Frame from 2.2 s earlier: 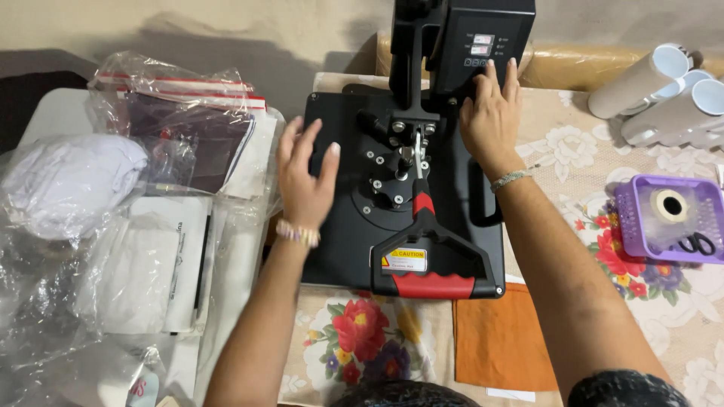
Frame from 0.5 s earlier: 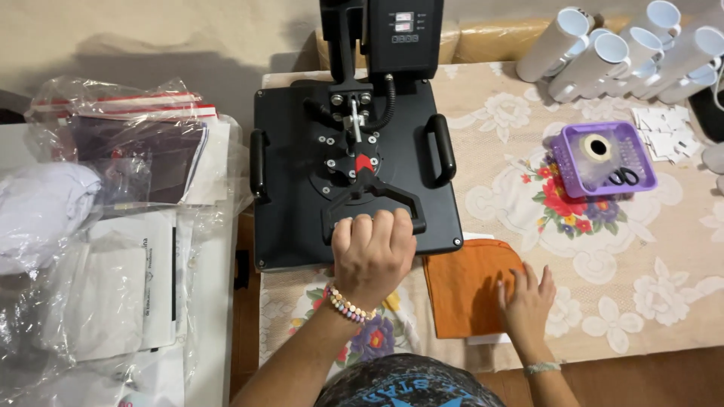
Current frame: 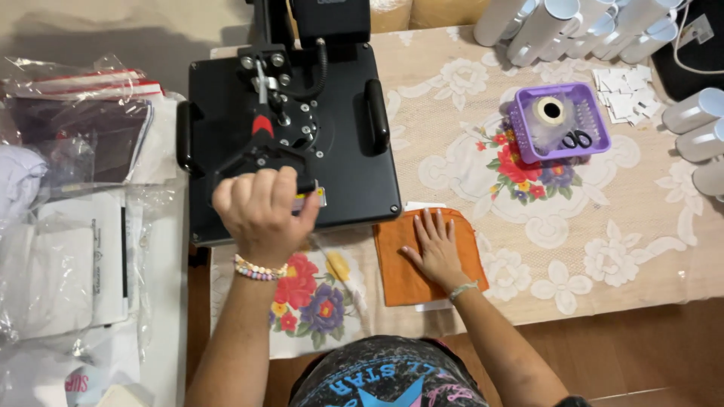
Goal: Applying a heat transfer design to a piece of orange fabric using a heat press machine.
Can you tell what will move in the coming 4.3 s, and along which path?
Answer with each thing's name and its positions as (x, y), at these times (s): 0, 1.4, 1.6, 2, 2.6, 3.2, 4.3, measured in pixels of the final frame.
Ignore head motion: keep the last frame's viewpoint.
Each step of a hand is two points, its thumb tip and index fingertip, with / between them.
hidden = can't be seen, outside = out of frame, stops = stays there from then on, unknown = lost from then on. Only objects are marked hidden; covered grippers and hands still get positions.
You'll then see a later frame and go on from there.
black heat press with red-grip lever: (290, 136) (286, 138) (281, 139) (278, 139) (286, 134) (288, 131) (275, 132)
left hand: (317, 192)/(287, 173) (298, 176)/(292, 171) stops
right hand: (401, 249)/(414, 218) (431, 247)/(435, 225) stops

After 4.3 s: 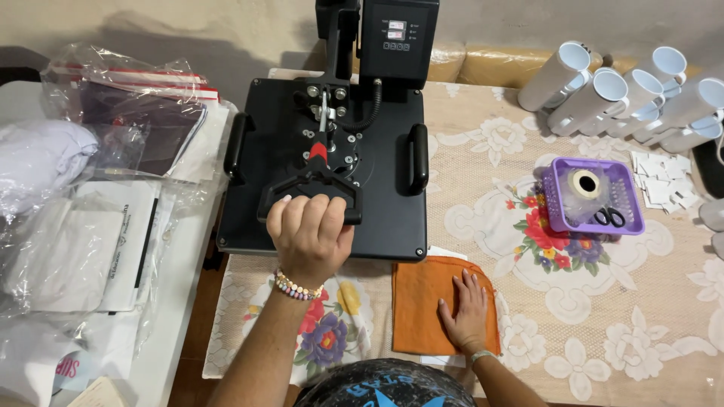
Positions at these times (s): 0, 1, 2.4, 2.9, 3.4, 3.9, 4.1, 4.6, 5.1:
left hand: (344, 213)/(339, 204) (346, 217)/(341, 203) (373, 211)/(345, 222) stops
right hand: (442, 301)/(454, 279) (458, 248)/(459, 242) (413, 154)/(421, 156) stops

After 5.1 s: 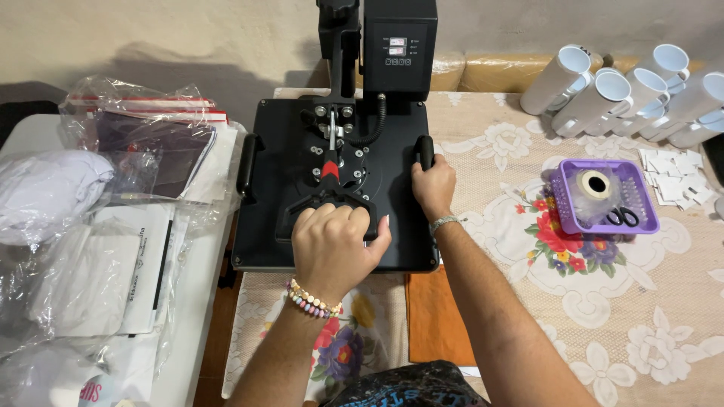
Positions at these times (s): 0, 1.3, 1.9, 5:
left hand: (385, 222)/(358, 235) (381, 227)/(365, 207) outside outside

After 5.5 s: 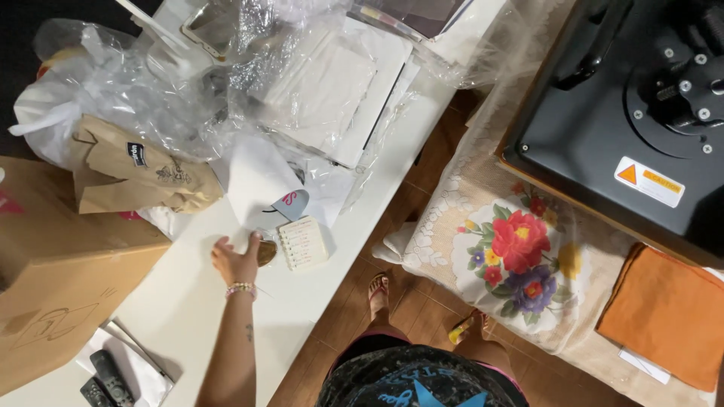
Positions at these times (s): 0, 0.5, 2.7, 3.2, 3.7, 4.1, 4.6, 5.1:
black heat press with red-grip lever: hidden (657, 106) hidden (667, 108) (709, 113) outside outside outside
brown heart-shaped piece: (265, 251) (260, 248) (232, 215) (232, 215) (232, 215) (232, 215) hidden hidden
left hand: (257, 233)/(227, 238) (278, 248)/(262, 242) (296, 236)/(267, 216) (420, 394)/(428, 381) outside outside outside outside

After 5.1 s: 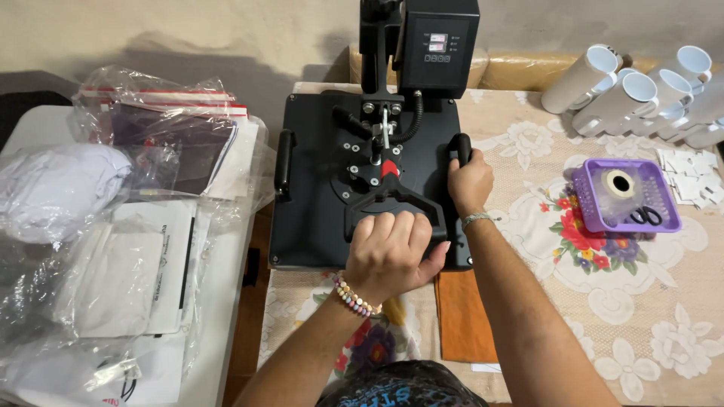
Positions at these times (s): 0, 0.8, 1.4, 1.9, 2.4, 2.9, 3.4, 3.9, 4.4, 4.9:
left hand: (449, 246)/(417, 221) (449, 246)/(417, 224) (449, 248)/(418, 227) (448, 248)/(417, 225) (445, 246)/(418, 224) (444, 245)/(419, 223) (436, 238)/(418, 223) (440, 252)/(419, 226) (448, 261)/(421, 225) (444, 259)/(421, 224)

